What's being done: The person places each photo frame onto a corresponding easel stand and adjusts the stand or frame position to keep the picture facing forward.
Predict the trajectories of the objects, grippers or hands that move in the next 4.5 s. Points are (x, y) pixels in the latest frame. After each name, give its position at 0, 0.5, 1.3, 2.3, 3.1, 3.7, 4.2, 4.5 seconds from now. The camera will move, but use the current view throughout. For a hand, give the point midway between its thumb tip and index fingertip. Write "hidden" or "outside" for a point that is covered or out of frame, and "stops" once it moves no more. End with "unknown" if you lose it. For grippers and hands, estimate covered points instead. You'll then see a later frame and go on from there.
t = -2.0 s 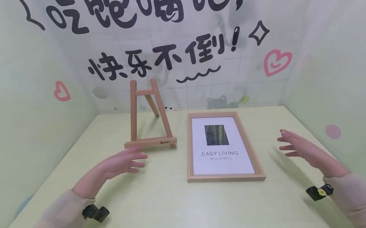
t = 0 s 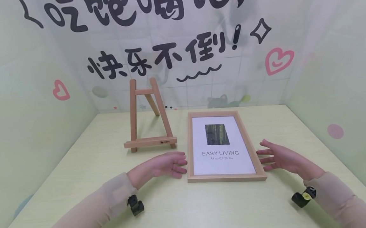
wooden photo frame: (220, 144) (220, 144) (220, 144) (219, 142) (219, 142) (219, 138) (219, 135) (218, 130)
right hand: (255, 143) (254, 144) (251, 146) (251, 153) (250, 157) (252, 153) (252, 152) (251, 150)

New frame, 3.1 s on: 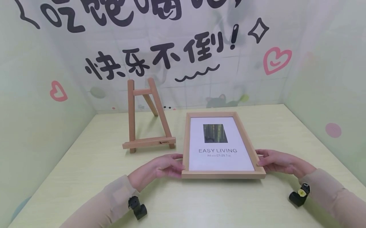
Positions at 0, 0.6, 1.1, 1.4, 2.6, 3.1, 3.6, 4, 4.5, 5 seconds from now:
wooden photo frame: (217, 142) (217, 138) (217, 135) (217, 130) (213, 110) (210, 99) (207, 93) (202, 89) (190, 87) (178, 85)
left hand: (179, 162) (180, 162) (179, 159) (177, 156) (174, 143) (169, 136) (166, 131) (162, 127) (152, 124) (142, 123)
right hand: (249, 157) (250, 153) (251, 152) (250, 150) (245, 137) (240, 130) (237, 124) (231, 121) (220, 117) (209, 114)

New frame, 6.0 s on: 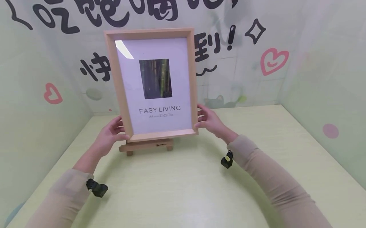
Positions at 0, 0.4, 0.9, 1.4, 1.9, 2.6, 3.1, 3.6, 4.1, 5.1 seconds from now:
wooden photo frame: (157, 87) (152, 88) (147, 90) (144, 93) (143, 94) (142, 96) (142, 96) stops
left hand: (123, 125) (119, 126) (115, 126) (111, 129) (111, 130) (111, 130) (111, 131) (110, 131) (110, 134) (111, 137)
right hand: (190, 115) (184, 115) (180, 116) (177, 118) (175, 120) (174, 119) (173, 120) stops

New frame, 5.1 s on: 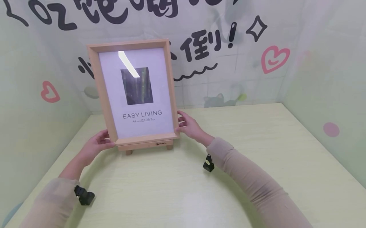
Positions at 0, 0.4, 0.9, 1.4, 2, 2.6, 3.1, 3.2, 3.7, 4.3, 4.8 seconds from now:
left hand: (109, 136) (114, 141) (117, 144) (119, 144) (116, 146) (114, 144) (113, 141) stops
right hand: (171, 120) (171, 126) (168, 140) (167, 142) (167, 141) (167, 138) stops

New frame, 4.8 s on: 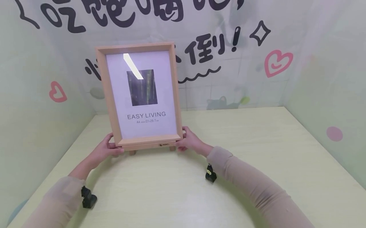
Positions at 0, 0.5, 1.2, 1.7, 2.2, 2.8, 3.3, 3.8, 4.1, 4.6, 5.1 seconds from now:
wooden photo frame: (144, 96) (143, 96) (156, 94) (170, 92) (179, 91) (186, 90) (190, 89) (194, 89) (196, 88) stops
small wooden easel: (149, 146) (149, 146) (161, 144) (175, 142) (182, 140) (188, 138) (192, 137) (196, 137) (198, 136) stops
left hand: (117, 141) (117, 141) (130, 139) (143, 136) (151, 133) (157, 130) (161, 130) (165, 129) (167, 128) stops
right hand: (171, 136) (172, 135) (183, 134) (196, 131) (204, 129) (209, 128) (213, 128) (217, 127) (219, 127) stops

